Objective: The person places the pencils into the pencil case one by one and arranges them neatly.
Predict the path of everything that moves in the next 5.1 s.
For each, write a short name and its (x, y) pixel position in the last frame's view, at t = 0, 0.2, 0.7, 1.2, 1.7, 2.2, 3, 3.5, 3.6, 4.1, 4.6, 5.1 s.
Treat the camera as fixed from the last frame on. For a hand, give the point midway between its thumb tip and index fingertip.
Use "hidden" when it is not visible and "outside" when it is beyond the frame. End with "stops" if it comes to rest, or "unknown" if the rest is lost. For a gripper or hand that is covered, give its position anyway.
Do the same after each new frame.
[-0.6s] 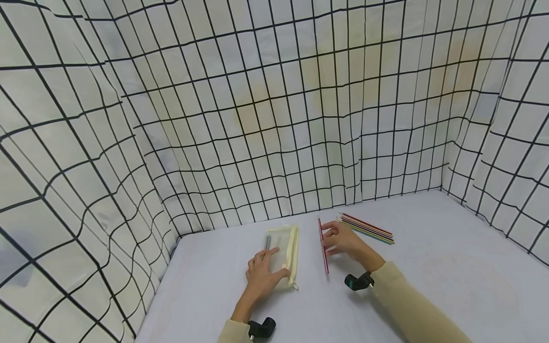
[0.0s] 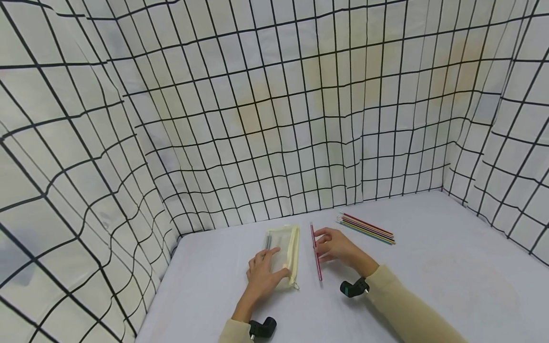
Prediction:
red pencil: (317, 254) (313, 256) (304, 258) (299, 259) (296, 261) hidden hidden hidden hidden hidden hidden hidden
right hand: (304, 242) (300, 245) (292, 247) (286, 245) (284, 244) (285, 244) (312, 230) (331, 223) (333, 223) (344, 227) (350, 227) (352, 227)

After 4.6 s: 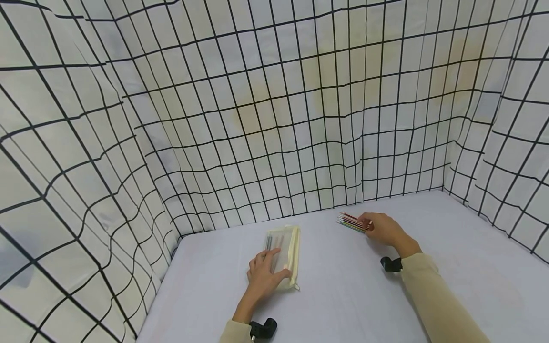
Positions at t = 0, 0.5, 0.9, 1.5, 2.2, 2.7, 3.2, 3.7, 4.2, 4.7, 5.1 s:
teal-gray pencil: (362, 232) (362, 232) (362, 232) (365, 233) (363, 235) (361, 234) (354, 235) (347, 235) (342, 238) (333, 242) (326, 248)
right hand: (351, 227) (352, 227) (354, 229) (353, 231) (351, 234) (345, 229) (337, 227) (331, 227) (326, 227) (319, 230) (313, 236)

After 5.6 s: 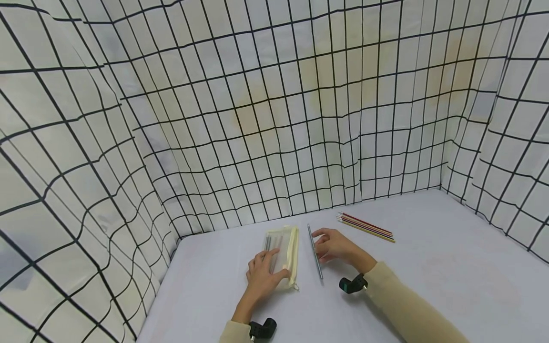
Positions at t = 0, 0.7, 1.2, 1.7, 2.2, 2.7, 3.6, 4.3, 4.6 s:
teal-gray pencil: (316, 253) (305, 258) (300, 259) (296, 262) hidden hidden hidden hidden hidden
right hand: (303, 242) (293, 247) (288, 245) (284, 245) (283, 247) (299, 235) (334, 224) (347, 224) (349, 225)

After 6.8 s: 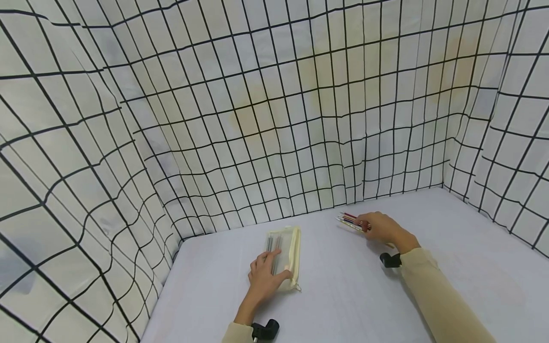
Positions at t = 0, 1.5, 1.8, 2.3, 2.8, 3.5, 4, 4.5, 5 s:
yellow pencil: (364, 234) (352, 233) (347, 234) (341, 236) (332, 243) (321, 253) (310, 260) (302, 260) (298, 262)
right hand: (349, 229) (336, 223) (333, 223) (327, 225) (319, 232) (306, 242) (297, 249) (289, 248) (285, 245)

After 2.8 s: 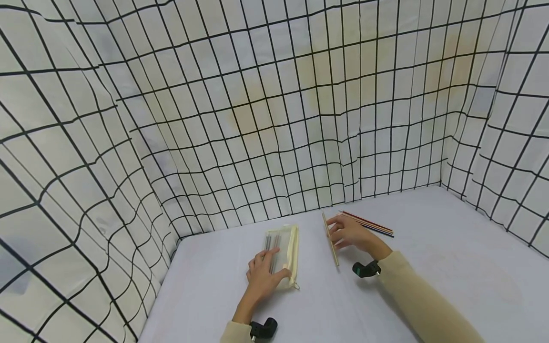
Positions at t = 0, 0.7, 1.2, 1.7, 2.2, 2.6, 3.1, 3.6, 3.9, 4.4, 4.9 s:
yellow pencil: (330, 241) (319, 251) (308, 259) (300, 258) (296, 261) (293, 263) hidden hidden hidden hidden hidden
right hand: (317, 231) (305, 241) (296, 248) (287, 247) (283, 244) (281, 247) (286, 247) (306, 232) (320, 228) (333, 224) (344, 223)

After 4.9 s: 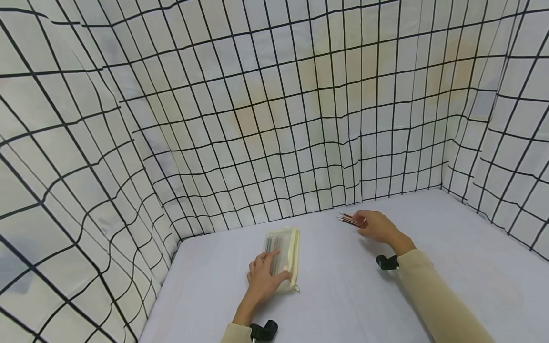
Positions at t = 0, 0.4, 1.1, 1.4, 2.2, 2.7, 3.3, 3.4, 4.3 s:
dark blue pencil: (356, 225) (356, 225) (365, 231) (365, 232) (364, 234) (360, 233) (353, 234) (351, 234) (336, 242)
right hand: (345, 225) (351, 226) (355, 229) (353, 231) (348, 232) (342, 229) (334, 228) (332, 228) (321, 233)

